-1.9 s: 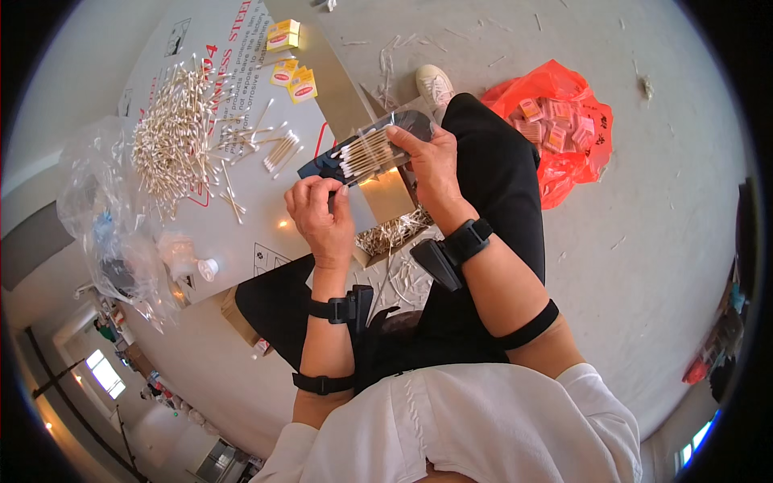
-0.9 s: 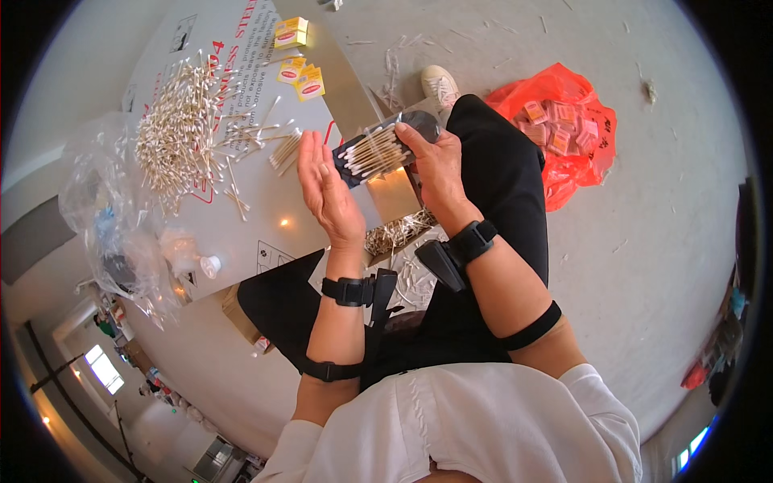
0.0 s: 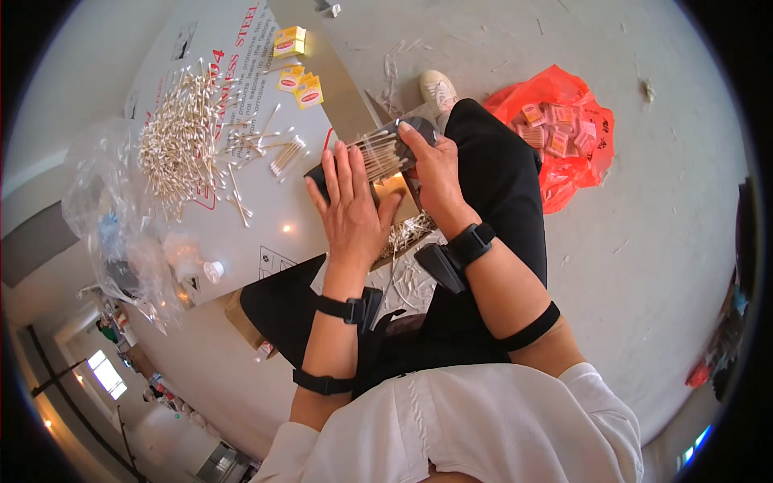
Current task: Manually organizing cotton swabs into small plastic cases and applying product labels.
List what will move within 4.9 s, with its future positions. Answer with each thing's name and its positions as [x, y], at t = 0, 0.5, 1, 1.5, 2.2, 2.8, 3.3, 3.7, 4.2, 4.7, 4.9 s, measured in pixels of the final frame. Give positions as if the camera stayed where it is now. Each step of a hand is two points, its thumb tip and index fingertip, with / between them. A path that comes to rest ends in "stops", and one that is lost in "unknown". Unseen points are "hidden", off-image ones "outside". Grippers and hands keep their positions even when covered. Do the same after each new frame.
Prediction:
left hand: [396, 192]/[350, 149] [355, 165]/[316, 134] [411, 187]/[364, 139] [405, 188]/[345, 149] [391, 192]/[334, 163] [377, 179]/[330, 149] [389, 186]/[331, 156] [394, 198]/[343, 162] [387, 192]/[340, 157] unknown
right hand: [401, 127]/[395, 135] [398, 126]/[395, 134] [399, 124]/[394, 135] [404, 138]/[401, 146] [406, 148]/[415, 165] [401, 128]/[399, 132] [397, 134]/[398, 134] [397, 138]/[398, 136] [401, 132]/[398, 133] stops

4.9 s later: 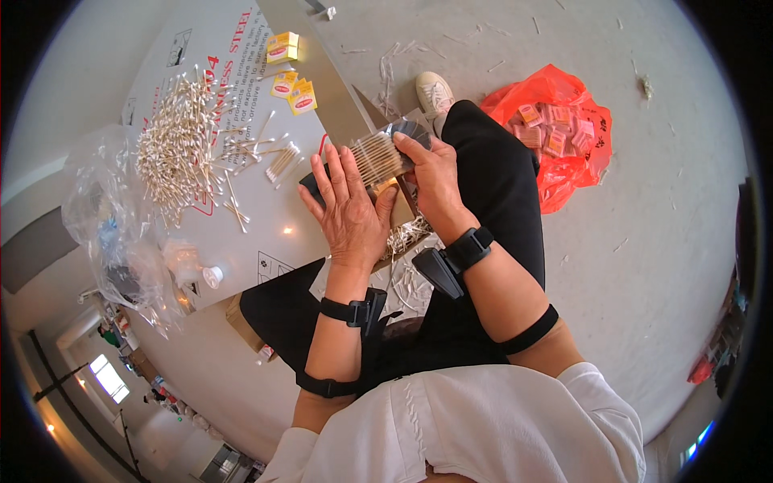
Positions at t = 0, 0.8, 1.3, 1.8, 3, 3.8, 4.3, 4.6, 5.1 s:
yellow product label: [281, 88] [281, 88] [281, 88] [281, 88] [281, 88] [267, 97] [331, 152] [346, 175] [361, 171]
left hand: [393, 187]/[341, 150] [385, 182]/[339, 145] [355, 169]/[327, 135] unknown
right hand: [398, 134]/[392, 139] [406, 131]/[399, 140] [427, 136]/[417, 155] [392, 160]/[387, 157] [399, 143]/[394, 146] [400, 142]/[393, 151] [398, 139]/[396, 147] [393, 139]/[392, 142] [390, 142]/[390, 143]

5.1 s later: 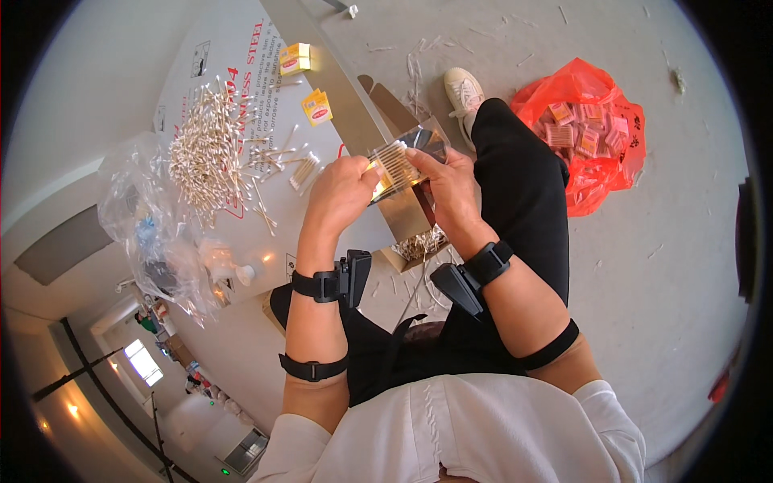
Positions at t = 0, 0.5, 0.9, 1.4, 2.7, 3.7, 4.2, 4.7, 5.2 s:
dark flat tray with clear sleeve of cotton swabs: [394, 167] [392, 167] [391, 168] [389, 168] [382, 171] [376, 176] [349, 192] stops
yellow product label: [379, 180] [383, 173] [388, 170] [388, 169] [385, 170] hidden hidden [393, 166] [393, 166]
small row of cotton swabs: [304, 170] [304, 170] [304, 170] [304, 170] [304, 170] [310, 164] [320, 179] [316, 198] [320, 199]
left hand: [378, 172]/[360, 182] [367, 167]/[362, 174] [377, 167]/[368, 174] [391, 208]/[372, 173] [414, 212]/[359, 182] [347, 176]/[308, 158] [368, 197]/[325, 169] [371, 220]/[325, 190] [378, 216]/[338, 188]
right hand: [407, 149]/[409, 150] [408, 150]/[408, 150] [409, 147]/[410, 149] [413, 147]/[412, 150] [416, 153]/[415, 162] [351, 166]/[356, 160] [316, 138]/[299, 115] [334, 168]/[336, 167] [297, 148]/[302, 144]

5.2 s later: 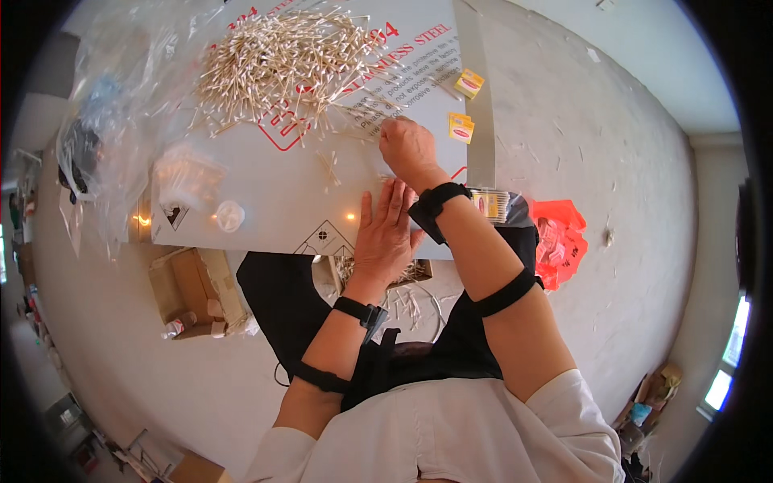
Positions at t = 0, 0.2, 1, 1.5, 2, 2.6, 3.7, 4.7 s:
right hand: [387, 134]/[389, 133] [373, 155]/[380, 154] [410, 169]/[414, 167] [420, 165]/[430, 166] [429, 144]/[433, 145] [426, 158]/[435, 158] [403, 163]/[405, 159] [403, 165]/[404, 160]

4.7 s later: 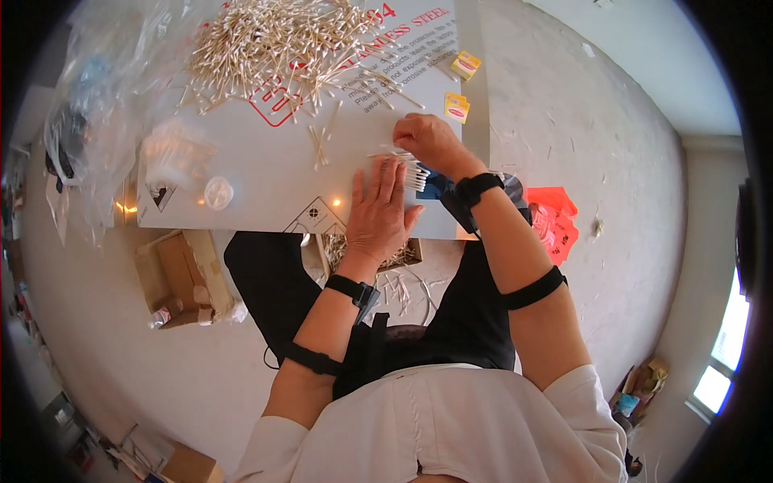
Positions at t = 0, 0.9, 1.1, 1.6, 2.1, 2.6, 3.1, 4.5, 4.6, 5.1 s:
small row of cotton swabs: [408, 174] [406, 176] [408, 176] [406, 173] [410, 177] [408, 177] [416, 190] stops
left hand: [417, 208]/[399, 165] [412, 208]/[398, 164] [415, 210]/[400, 164] [416, 200]/[403, 150] [411, 190]/[393, 147] [391, 154]/[384, 129] [378, 170]/[374, 144] unknown
right hand: [398, 145]/[399, 140] [410, 153]/[415, 152] [406, 145]/[410, 143] [440, 160]/[439, 158] [436, 173]/[432, 154] [437, 163]/[429, 144] [451, 175]/[449, 155] [436, 206]/[433, 198] stops

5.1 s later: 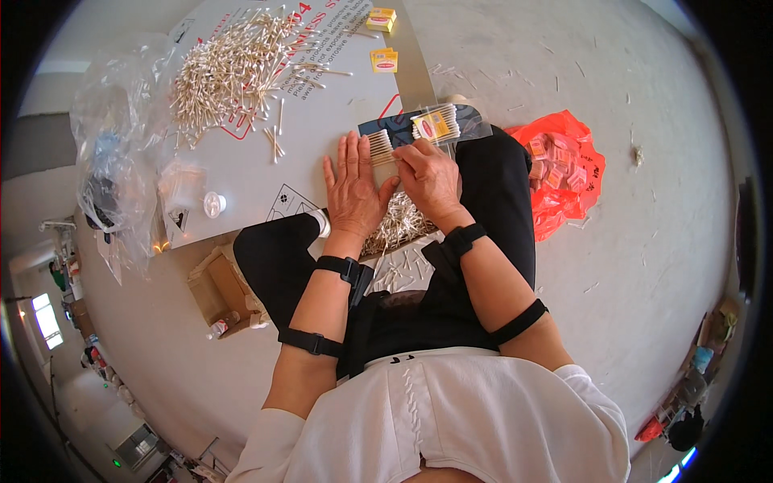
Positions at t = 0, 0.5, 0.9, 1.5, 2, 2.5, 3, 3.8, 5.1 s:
right hand: [401, 161]/[398, 155] [402, 165]/[399, 161] [402, 163]/[398, 153] [399, 160]/[396, 151] [397, 157]/[393, 147] [395, 153]/[389, 138] [394, 155]/[391, 136] [395, 165]/[393, 134] [397, 131]/[393, 112]

